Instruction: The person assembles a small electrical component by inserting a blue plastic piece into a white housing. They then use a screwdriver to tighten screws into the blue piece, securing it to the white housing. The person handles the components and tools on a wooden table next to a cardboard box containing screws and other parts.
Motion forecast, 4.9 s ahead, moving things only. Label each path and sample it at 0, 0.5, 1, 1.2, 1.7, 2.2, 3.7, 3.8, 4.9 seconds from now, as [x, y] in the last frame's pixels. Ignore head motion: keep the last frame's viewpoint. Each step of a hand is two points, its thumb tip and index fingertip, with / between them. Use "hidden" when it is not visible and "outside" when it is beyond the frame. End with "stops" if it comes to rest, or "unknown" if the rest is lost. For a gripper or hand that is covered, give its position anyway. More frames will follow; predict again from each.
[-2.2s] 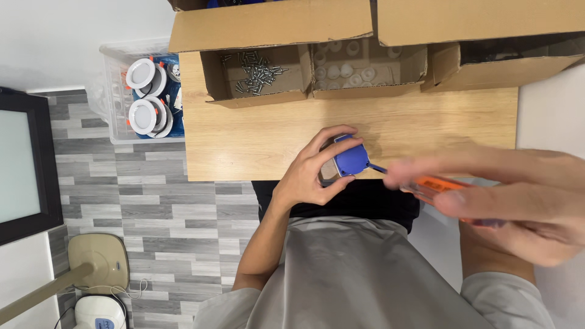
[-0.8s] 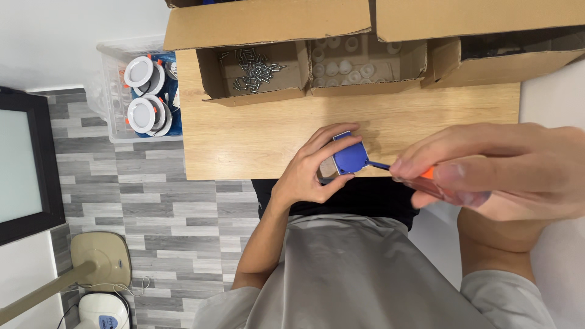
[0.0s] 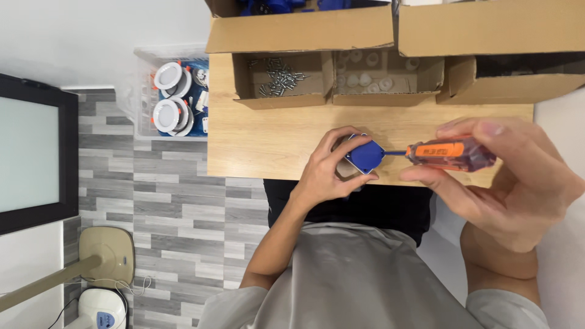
orange-handled screwdriver: [434, 154] [454, 130] [351, 61] [349, 65] [387, 82] [446, 170] [485, 202] [484, 200] [472, 168]
small metal screw: hidden hidden hidden hidden [280, 61] [314, 142] [361, 207] [364, 204] [373, 159]
left hand: [377, 177]/[369, 138] [373, 173]/[364, 137] [365, 158]/[357, 125] [366, 161]/[359, 128] [367, 175]/[359, 133] [314, 158]/[310, 128] [361, 200]/[365, 178] [353, 174]/[368, 160] [369, 178]/[360, 133]
right hand: [410, 168]/[487, 127] [505, 148]/[495, 139] [369, 78]/[397, 46] [364, 81]/[395, 53] [418, 93]/[477, 81] [504, 188]/[557, 185] [561, 207]/[560, 187] [559, 206]/[548, 185] [547, 190]/[532, 153]

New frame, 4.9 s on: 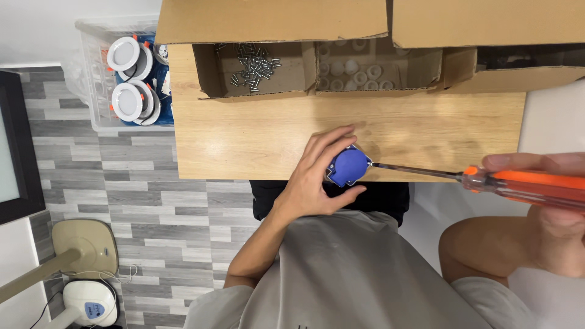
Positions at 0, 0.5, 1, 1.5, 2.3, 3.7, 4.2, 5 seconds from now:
orange-handled screwdriver: [480, 179] [448, 191] [458, 183] [448, 194] [456, 194] [446, 198] [442, 195] [448, 201]
right hand: [566, 211]/[549, 165] [462, 210]/[448, 178] [421, 177]/[505, 150] [446, 224]/[439, 163] [474, 212]/[482, 206] [476, 214]/[416, 184] [454, 191]/[486, 226] [464, 223]/[411, 195]

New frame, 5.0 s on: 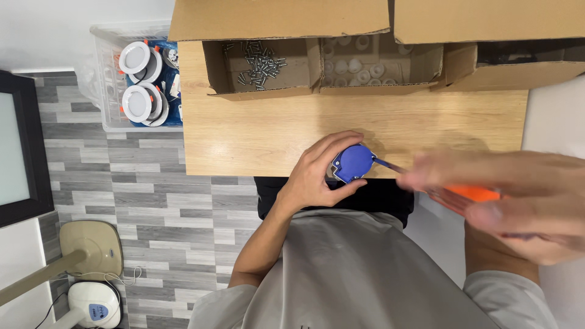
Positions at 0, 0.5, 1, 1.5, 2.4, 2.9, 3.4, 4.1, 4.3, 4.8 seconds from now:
orange-handled screwdriver: [448, 192] [442, 186] [440, 180] [439, 185] [442, 190] [444, 180] [441, 198] [429, 186] [427, 186] [440, 199]
right hand: [464, 213]/[412, 187] [453, 188]/[459, 195] [458, 189]/[429, 177] [480, 193]/[432, 176] [437, 218]/[445, 187] [424, 203]/[504, 172] [469, 208]/[455, 214] [431, 187]/[486, 196] [412, 205]/[437, 183] [456, 231]/[416, 201]

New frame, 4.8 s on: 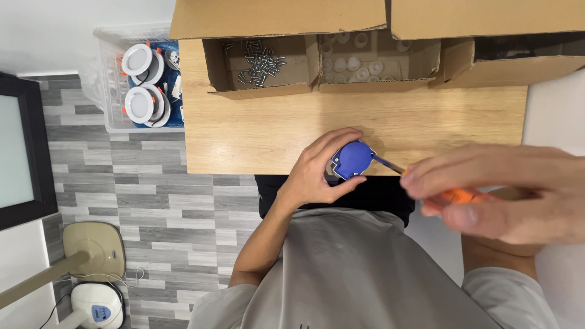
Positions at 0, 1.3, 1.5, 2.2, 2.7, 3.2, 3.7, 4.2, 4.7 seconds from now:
orange-handled screwdriver: [437, 192] [430, 177] [434, 170] [434, 184] [432, 172] [437, 163] [386, 91] [321, 62] [349, 65]
right hand: [453, 223]/[414, 194] [464, 186]/[433, 170] [446, 186]/[424, 167] [470, 191]/[436, 178] [408, 191]/[438, 152] [432, 173]/[480, 121] [405, 101]/[455, 82] [328, 72]/[353, 54] [366, 75]/[398, 62]

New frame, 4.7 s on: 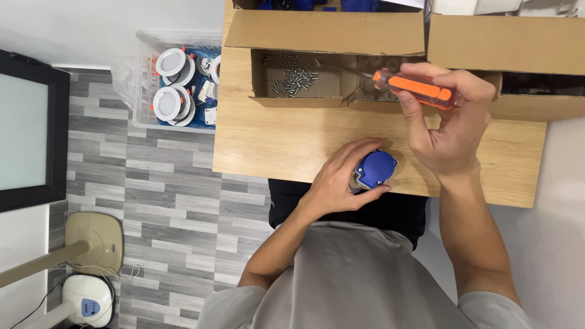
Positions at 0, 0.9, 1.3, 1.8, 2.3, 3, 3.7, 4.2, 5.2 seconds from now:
orange-handled screwdriver: [391, 82] [455, 128] [450, 152] [456, 151] [433, 144] [407, 145] stops
small metal screw: [317, 62] [320, 96] [319, 128] [338, 129] [339, 130] [327, 123] stops
left hand: [389, 189]/[381, 144] [323, 148]/[323, 121] [321, 141]/[322, 121] [344, 153]/[332, 122] [401, 196]/[384, 141] [385, 187]/[360, 151] [378, 196]/[375, 149] [379, 201]/[370, 157] [391, 179]/[384, 142]
right hand: [405, 93]/[439, 83] [504, 142]/[550, 137] [499, 165]/[542, 155] [508, 161]/[541, 159] [466, 150]/[489, 145] [429, 154]/[442, 148] [405, 183]/[406, 150] [422, 172]/[389, 163] [406, 149]/[378, 148]

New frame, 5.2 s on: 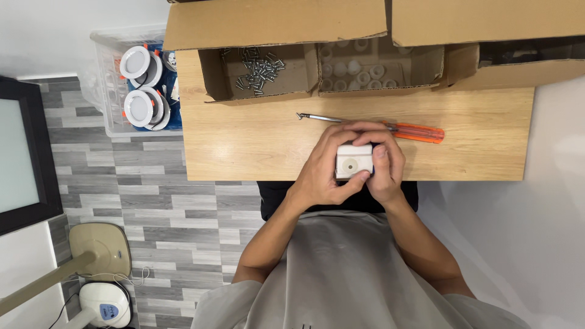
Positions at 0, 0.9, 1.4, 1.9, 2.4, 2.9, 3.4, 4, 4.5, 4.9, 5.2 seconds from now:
blue and white socket assembly: [355, 162] [354, 161] [354, 161] [354, 160] [354, 160] [354, 160] [354, 160] [353, 160] [353, 160] [354, 161] [338, 163]
left hand: [369, 174]/[358, 135] [363, 174]/[355, 139] [364, 173]/[355, 138] [365, 174]/[357, 137] [364, 174]/[356, 138] [364, 174]/[355, 138] [364, 173]/[355, 138] [364, 174]/[355, 138] [364, 173]/[355, 138] [363, 174]/[354, 139] [346, 179]/[338, 141]
right hand: [380, 143]/[353, 143] [388, 147]/[356, 144] [389, 147]/[356, 145] [389, 147]/[356, 145] [388, 147]/[356, 144] [388, 147]/[356, 144] [387, 147]/[356, 144] [386, 146]/[355, 144] [386, 147]/[355, 145] [387, 147]/[356, 145] [406, 153]/[371, 133]

